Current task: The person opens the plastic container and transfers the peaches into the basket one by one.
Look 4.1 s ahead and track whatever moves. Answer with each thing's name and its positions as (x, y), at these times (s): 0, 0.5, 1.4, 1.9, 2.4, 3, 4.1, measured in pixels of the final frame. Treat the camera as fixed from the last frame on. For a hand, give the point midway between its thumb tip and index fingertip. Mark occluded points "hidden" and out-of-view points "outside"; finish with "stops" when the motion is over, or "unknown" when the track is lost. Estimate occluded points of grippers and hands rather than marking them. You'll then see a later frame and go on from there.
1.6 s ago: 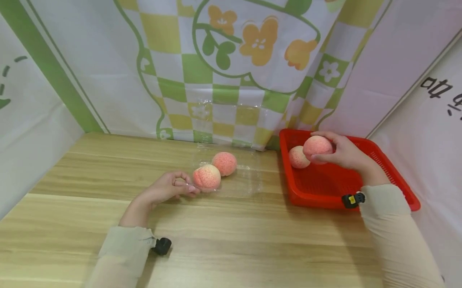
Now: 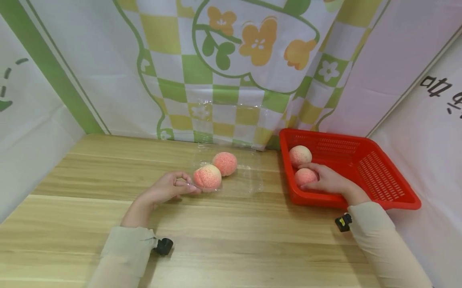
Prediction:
right hand: (291, 175) (291, 176) (293, 169) (293, 157) (277, 146) (248, 147) (208, 171)

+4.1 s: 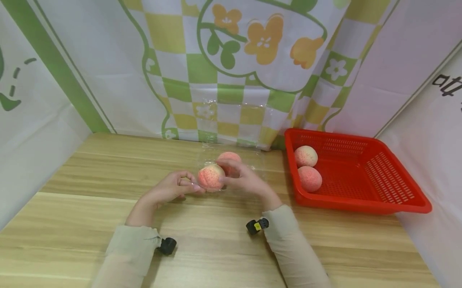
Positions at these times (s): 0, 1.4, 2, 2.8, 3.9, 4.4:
pink and yellow peach: (212, 178) (212, 177) (212, 176) (215, 173) (232, 163) (240, 159)
right hand: (212, 170) (202, 173) (203, 171) (206, 169) (224, 159) (232, 154)

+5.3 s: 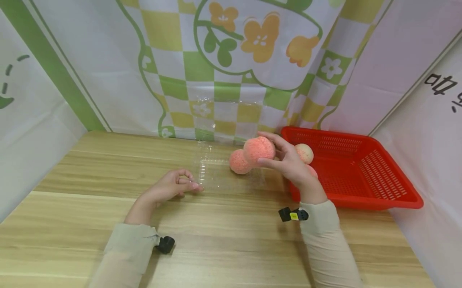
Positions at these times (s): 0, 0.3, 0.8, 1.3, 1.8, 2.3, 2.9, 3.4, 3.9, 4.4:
pink and yellow peach: (259, 152) (270, 149) (285, 149) (302, 151) (325, 156) (342, 159) (354, 164) (355, 172) (354, 178) (353, 181)
right hand: (252, 147) (261, 144) (277, 144) (296, 146) (317, 150) (335, 153) (345, 157) (343, 165) (340, 172) (340, 174)

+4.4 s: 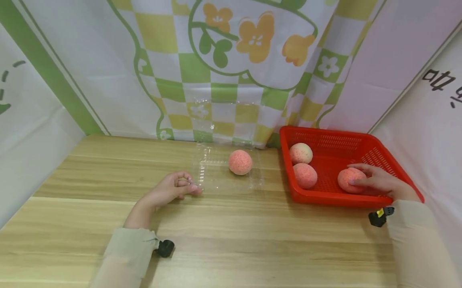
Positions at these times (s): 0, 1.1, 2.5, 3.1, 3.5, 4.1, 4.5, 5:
right hand: (340, 173) (342, 162) (307, 139) (276, 136) (261, 138) (243, 144) (240, 145) (239, 148)

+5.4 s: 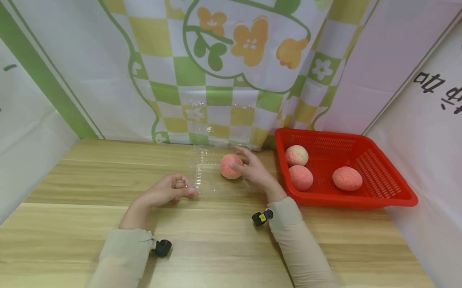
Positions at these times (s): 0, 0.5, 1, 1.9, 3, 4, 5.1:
pink peach: (232, 166) (230, 167) (229, 168) (228, 170) (231, 165) (242, 158) (269, 153)
right hand: (226, 155) (223, 160) (221, 163) (219, 166) (222, 160) (231, 153) (259, 148)

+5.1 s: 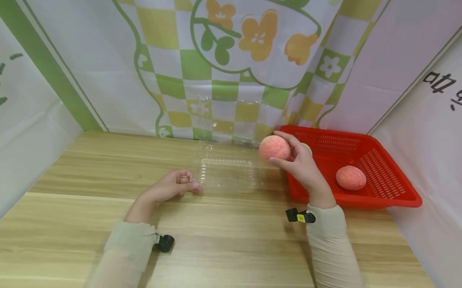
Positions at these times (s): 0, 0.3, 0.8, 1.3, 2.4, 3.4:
pink peach: (274, 150) (287, 151) (314, 152) (333, 159) (335, 176) (329, 185)
right hand: (264, 145) (277, 145) (302, 145) (323, 151) (323, 170) (315, 182)

